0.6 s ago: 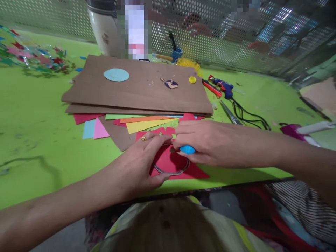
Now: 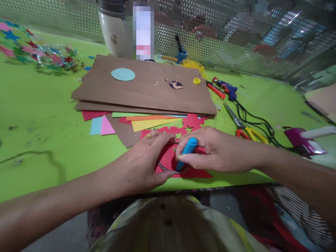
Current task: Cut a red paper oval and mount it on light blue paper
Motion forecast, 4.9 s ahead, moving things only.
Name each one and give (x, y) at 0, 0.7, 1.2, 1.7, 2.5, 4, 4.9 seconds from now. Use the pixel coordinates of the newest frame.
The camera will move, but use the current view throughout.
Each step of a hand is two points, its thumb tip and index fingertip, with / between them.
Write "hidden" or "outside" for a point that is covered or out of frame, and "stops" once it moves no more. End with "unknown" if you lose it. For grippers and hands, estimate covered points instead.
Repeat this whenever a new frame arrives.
blue pen: (187, 153) (188, 145) (205, 160) (186, 150) (196, 153) (193, 150) (181, 149)
right hand: (183, 159)/(183, 167) (180, 149)/(175, 148) (196, 161)/(195, 163) (180, 149)/(187, 162) (188, 157)/(184, 154) (185, 152)/(181, 150) (176, 147)/(183, 161)

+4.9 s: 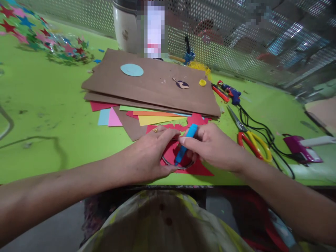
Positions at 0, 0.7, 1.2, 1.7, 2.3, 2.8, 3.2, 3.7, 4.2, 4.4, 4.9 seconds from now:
blue pen: (186, 144) (201, 150) (271, 168) (233, 125) (189, 103) (195, 108) (195, 111) (193, 111) stops
thin gray ring: (177, 155) (177, 154) (177, 153) (140, 108) (105, 127) (103, 134) stops
red paper with star cutouts: (174, 151) (179, 150) (182, 147) (178, 150) (174, 150) (176, 151) (178, 153) stops
left hand: (176, 163)/(183, 142) (173, 165)/(180, 138) (177, 167)/(184, 136) (145, 123)/(143, 92) (101, 140)/(111, 120) (98, 122)/(102, 123) (156, 151)/(151, 136) (154, 132)/(158, 127) (162, 124)/(157, 128) (163, 126)/(157, 130) (164, 127)/(160, 131)
right hand: (181, 142)/(187, 156) (192, 150)/(189, 147) (244, 157)/(241, 149) (225, 126)/(220, 118) (187, 127)/(182, 120) (192, 132)/(189, 123) (192, 141)/(189, 126) (191, 141)/(187, 126) (192, 143)/(187, 126) stops

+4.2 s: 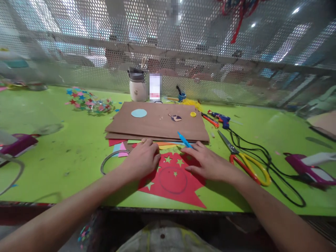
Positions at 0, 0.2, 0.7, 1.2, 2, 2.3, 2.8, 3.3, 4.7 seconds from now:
blue pen: (185, 141) (185, 141) (185, 142) (188, 141) (188, 140) (192, 144) (196, 148) (200, 147) (194, 142)
left hand: (160, 153)/(158, 156) (161, 154)/(157, 158) (161, 155)/(160, 158) (159, 166)/(159, 159) (148, 189)/(149, 182) (143, 173)/(146, 173) (151, 181)/(153, 167) (154, 199)/(154, 171) (146, 172)/(150, 161)
right hand: (186, 168)/(181, 153) (187, 169)/(182, 153) (187, 170)/(181, 154) (188, 169)/(183, 151) (188, 163)/(184, 152) (192, 166)/(187, 154) (193, 168)/(188, 156) (196, 166)/(192, 155) (191, 159)/(187, 150)

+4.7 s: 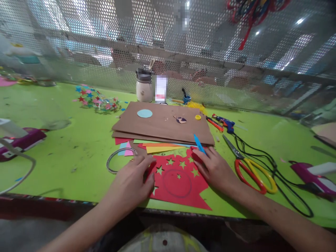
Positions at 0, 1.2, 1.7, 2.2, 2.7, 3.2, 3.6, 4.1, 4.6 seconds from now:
blue pen: (200, 145) (206, 152) (208, 147) (190, 126) (193, 117) (184, 133) (190, 122) (189, 112) (201, 101)
stack of brown paper sheets: (163, 123) (163, 123) (163, 123) (162, 122) (162, 115) (164, 111) (164, 112) (162, 112) (161, 107)
left hand: (152, 172)/(156, 162) (116, 131)/(113, 134) (135, 136)/(143, 124) (146, 139)/(154, 128) (151, 125)/(151, 127) (150, 114)/(148, 118) (151, 114)/(151, 115) (156, 126)/(154, 123) (154, 117)/(150, 119)
right hand: (196, 162)/(193, 152) (200, 163)/(195, 152) (201, 159)/(197, 150) (188, 143)/(184, 130) (191, 129)/(189, 128) (186, 146)/(182, 143) (191, 132)/(185, 132) (191, 122)/(185, 121) (199, 111)/(196, 111)

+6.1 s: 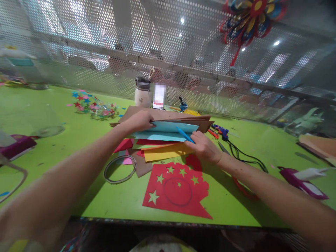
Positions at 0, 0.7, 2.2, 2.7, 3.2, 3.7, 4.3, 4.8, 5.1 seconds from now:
blue pen: (186, 136) (187, 142) (252, 104) (233, 142) (196, 152) (199, 156) (220, 157) (213, 147) (199, 145)
light blue paper sheet: (160, 137) (164, 140) (196, 135) (169, 127) (168, 143) (166, 146) (172, 142) (166, 137) (165, 137)
left hand: (156, 126)/(151, 125) (155, 123)/(151, 125) (160, 132)/(156, 131) (140, 126)/(146, 119) (143, 164)/(160, 152) (149, 155)/(155, 158) (156, 150)/(161, 151) (168, 149)/(169, 148) (161, 151)/(166, 149)
right hand: (189, 142)/(187, 145) (190, 150)/(189, 154) (238, 114)/(236, 118) (214, 158)/(210, 160) (195, 165)/(191, 168) (193, 175)/(191, 168) (214, 166)/(211, 154) (208, 156)/(203, 144) (196, 153)/(190, 146)

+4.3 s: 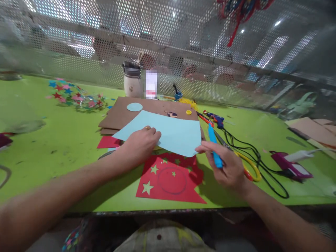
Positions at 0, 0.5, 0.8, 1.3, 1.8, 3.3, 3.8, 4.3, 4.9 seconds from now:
blue pen: (214, 146) (207, 135) (193, 134) (177, 124) (180, 123) (178, 124) (163, 127) (171, 104) (170, 100)
stack of brown paper sheets: (153, 109) (153, 109) (153, 109) (153, 109) (153, 109) (162, 120) (160, 118) (118, 93) (113, 95)
light blue paper sheet: (164, 132) (158, 128) (157, 128) (156, 129) (157, 129) (159, 85) (126, 96) (165, 169) (160, 127)
stack of colored paper sheets: (152, 146) (152, 146) (152, 146) (152, 146) (152, 146) (156, 144) (152, 142) (157, 105) (156, 103)
left hand: (149, 142)/(154, 143) (161, 140)/(163, 139) (155, 143)/(160, 141) (148, 142)/(153, 144) (147, 142)/(152, 143) (136, 95)/(134, 99) (79, 111)/(81, 116) (114, 188)/(141, 166) (141, 133)/(149, 125)
right hand: (207, 155)/(204, 143) (202, 145)/(196, 133) (190, 143)/(184, 136) (175, 142)/(172, 131) (181, 135)/(176, 130) (177, 145)/(174, 130) (168, 141)/(160, 131) (173, 113)/(172, 108) (172, 109)/(172, 105)

